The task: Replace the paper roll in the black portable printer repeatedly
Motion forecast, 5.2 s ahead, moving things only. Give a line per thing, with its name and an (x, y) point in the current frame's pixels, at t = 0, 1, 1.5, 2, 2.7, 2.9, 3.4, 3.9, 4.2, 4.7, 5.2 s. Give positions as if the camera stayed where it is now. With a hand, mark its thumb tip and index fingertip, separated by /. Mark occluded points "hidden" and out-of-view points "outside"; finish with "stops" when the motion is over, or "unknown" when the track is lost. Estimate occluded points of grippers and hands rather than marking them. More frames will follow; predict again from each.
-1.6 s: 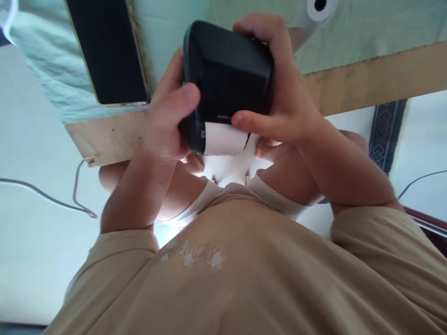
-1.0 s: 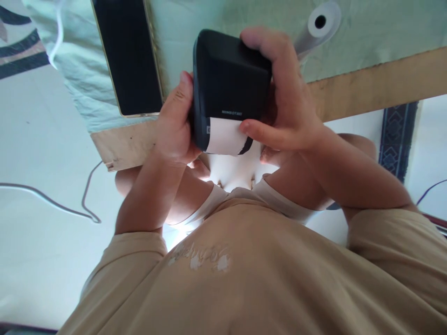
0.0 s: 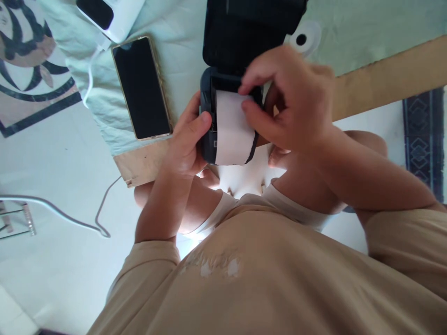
black portable printer: (233, 98) (239, 97) (240, 97) (238, 99) (237, 99) (237, 98) (237, 99) (233, 109) (234, 105) (234, 100) (232, 96)
white paper roll with wide black core: (234, 119) (325, 36) (364, 1) (359, 6) (347, 16) stops
white paper roll with narrow core: (303, 39) (303, 39) (303, 39) (303, 39) (303, 50) (311, 44) (332, 23) (251, 95) (247, 94) (232, 105) (229, 115)
left hand: (212, 101)/(222, 94) (215, 103)/(227, 101) (217, 104)/(229, 103) (218, 107)/(227, 102) (212, 109)/(220, 102) (208, 108)/(218, 98) (210, 108)/(218, 98) (206, 106)/(215, 105) (210, 110)/(219, 100) (207, 107)/(216, 103) (215, 116)/(217, 100)

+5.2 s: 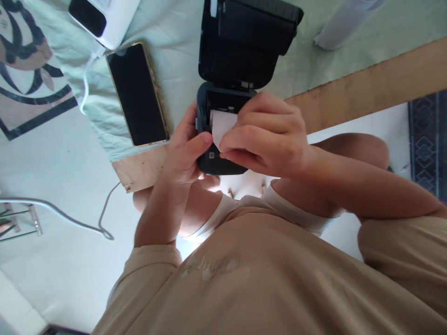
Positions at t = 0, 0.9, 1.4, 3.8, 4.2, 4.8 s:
black portable printer: (227, 104) (226, 104) (229, 105) (219, 122) (223, 122) (218, 116)
white paper roll with narrow core: (223, 126) (228, 130) (231, 135) hidden hidden hidden
left hand: (209, 126)/(213, 107) (224, 146)/(204, 88) (225, 150)/(201, 89) (182, 115)/(196, 102) (193, 118)/(194, 118) unknown
right hand: (219, 152)/(216, 146) (228, 143)/(224, 129) (288, 42)/outside (233, 142)/(223, 73) unknown

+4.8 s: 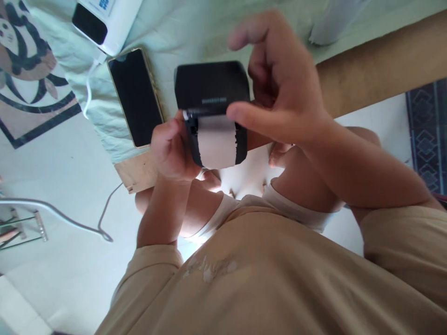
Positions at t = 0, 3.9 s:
black portable printer: (214, 114) (223, 107)
white paper roll with wide black core: (335, 19) (276, 99)
right hand: (223, 113)/(223, 52) (253, 110)/(228, 67)

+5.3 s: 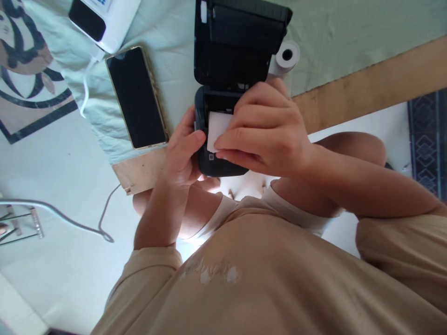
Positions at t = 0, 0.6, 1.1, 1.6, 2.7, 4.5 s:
black portable printer: (223, 107) (222, 105) (225, 107) (227, 112) (222, 132) hidden
white paper roll with wide black core: (221, 128) (226, 133) (228, 136) (231, 139) hidden hidden
left hand: (205, 124)/(210, 112) (218, 142)/(200, 92) (219, 147)/(201, 91) (224, 152)/(200, 91) (209, 141)/(206, 104) unknown
right hand: (220, 156)/(217, 144) (217, 156)/(221, 133) (231, 144)/(238, 129) (273, 77)/(242, 37) (232, 150)/(212, 95) (294, 23)/(320, 72)

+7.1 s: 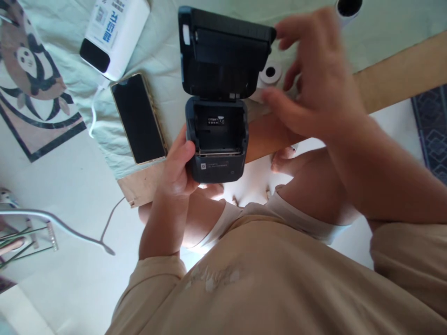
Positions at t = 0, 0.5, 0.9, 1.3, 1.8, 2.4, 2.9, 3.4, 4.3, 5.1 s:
white paper roll with narrow core: (267, 78) (283, 50) (298, 59) (251, 119) (224, 124) (213, 129) (212, 141) (215, 143) (212, 145) (221, 141)
left hand: (190, 135)/(209, 118) (193, 136)/(209, 121) (193, 136)/(207, 124) (186, 132)/(204, 123) (189, 137)/(203, 130) (191, 135)/(207, 126) (194, 145)/(202, 132) (215, 157)/(195, 114) (213, 162)/(195, 116) (213, 172)/(194, 110)
right hand: (270, 95)/(269, 46) (269, 81)/(278, 17) (277, 75)/(272, 34) (248, 131)/(236, 96) (223, 119)/(216, 117) (217, 126)/(222, 130) (213, 163)/(221, 162) (220, 160)/(218, 144) (215, 172)/(208, 151) (255, 74)/(237, 48)

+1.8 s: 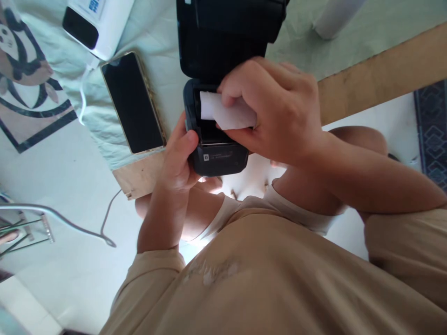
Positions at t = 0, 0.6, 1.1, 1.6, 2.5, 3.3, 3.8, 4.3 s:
black portable printer: (215, 104) (215, 104) (214, 104) (213, 102) (214, 101) (221, 109) (212, 117) (212, 118)
white paper roll with narrow core: (226, 110) (215, 116) (213, 128) (216, 131) (213, 133) (223, 129) hidden hidden
left hand: (188, 124)/(203, 118) (191, 121)/(207, 113) (195, 131)/(203, 119) (217, 146)/(194, 98) (214, 152)/(194, 101) (215, 162)/(193, 95) (217, 150)/(187, 96) (218, 157)/(189, 95)
right hand: (226, 104)/(218, 102) (219, 112)/(224, 118) (215, 152)/(223, 151) (223, 147)/(220, 131) (217, 162)/(209, 139) (267, 45)/(243, 20) (238, 138)/(220, 115) (238, 133)/(220, 116)

